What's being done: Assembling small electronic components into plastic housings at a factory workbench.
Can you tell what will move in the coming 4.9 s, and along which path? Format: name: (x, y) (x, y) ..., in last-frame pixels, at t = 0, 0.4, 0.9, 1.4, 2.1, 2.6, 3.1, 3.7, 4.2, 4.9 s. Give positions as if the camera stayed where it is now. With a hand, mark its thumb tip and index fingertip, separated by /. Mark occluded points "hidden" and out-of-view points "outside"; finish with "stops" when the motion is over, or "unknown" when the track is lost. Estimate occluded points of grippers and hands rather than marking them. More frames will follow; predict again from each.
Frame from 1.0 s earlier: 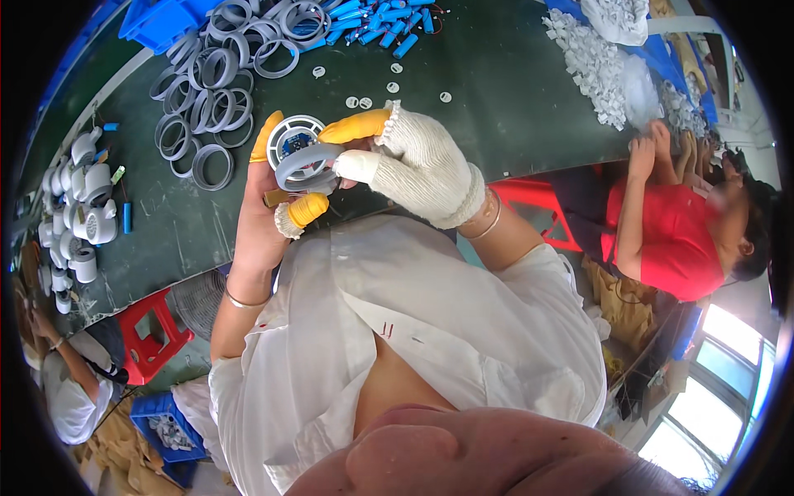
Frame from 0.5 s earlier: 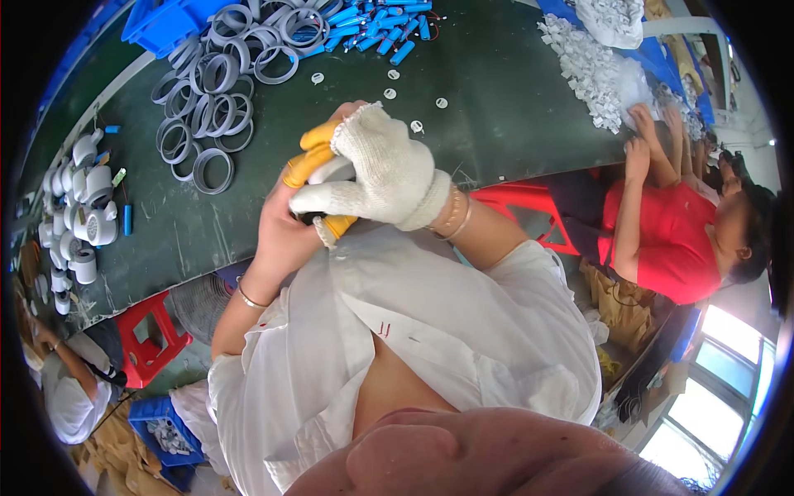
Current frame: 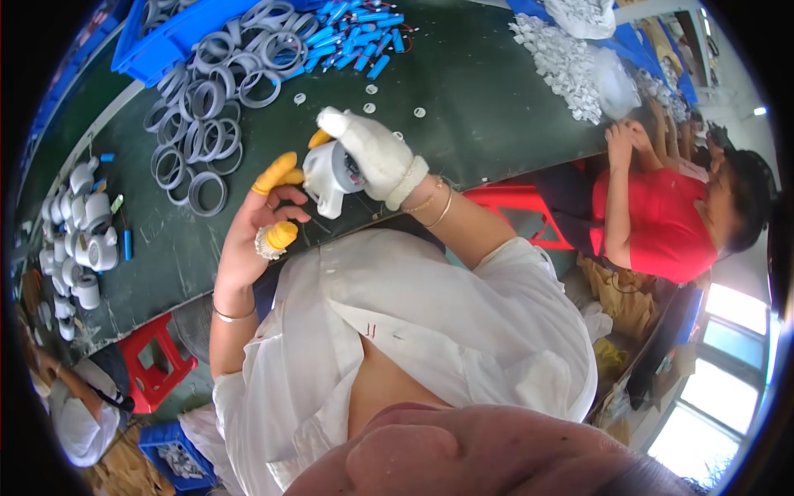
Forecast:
white plastic housing with wired circuit board: (328, 176) (319, 181) (281, 192) (288, 186) (311, 208) (314, 205) (318, 208) (315, 224) (325, 218) (306, 204)
grey plastic ring: (345, 167) (327, 171) (294, 193) (296, 186) hidden hidden hidden hidden hidden hidden
left hand: (300, 230)/(291, 163) (278, 198)/(280, 181) (241, 189)/(235, 162) (262, 178)/(252, 148) (300, 195)/(294, 176) (282, 193)/(284, 173) (299, 203)/(295, 184) (288, 199)/(283, 180) (292, 203)/(292, 184) (287, 194)/(284, 175)
right hand: (329, 129)/(318, 147) (303, 133)/(315, 149) (422, 14)/(437, 15) (382, 66)/(362, 59) (321, 193)/(317, 167) (318, 193)/(325, 173) (322, 202)/(327, 180) (316, 200)/(329, 181) (322, 196)/(324, 178) (317, 194)/(312, 177)

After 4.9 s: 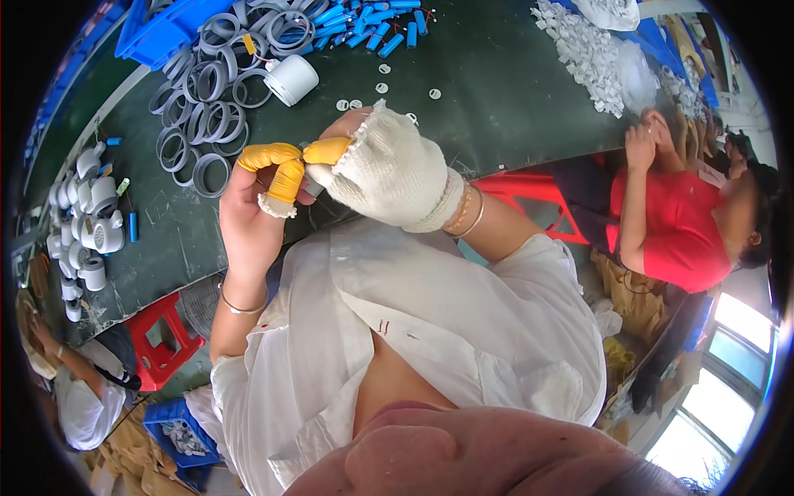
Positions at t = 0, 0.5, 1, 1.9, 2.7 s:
white plastic housing with wired circuit board: (313, 185) (318, 184) (322, 185) (315, 196) (253, 186)
left hand: (293, 174)/(291, 155) (288, 169)/(291, 145) (295, 181)/(301, 159) (304, 186)/(292, 163) (181, 172)/(172, 163)
right hand: (324, 175)/(319, 158) (328, 175)/(332, 152) (331, 188)/(342, 160) (323, 181)/(335, 159) (308, 152)/(306, 121)

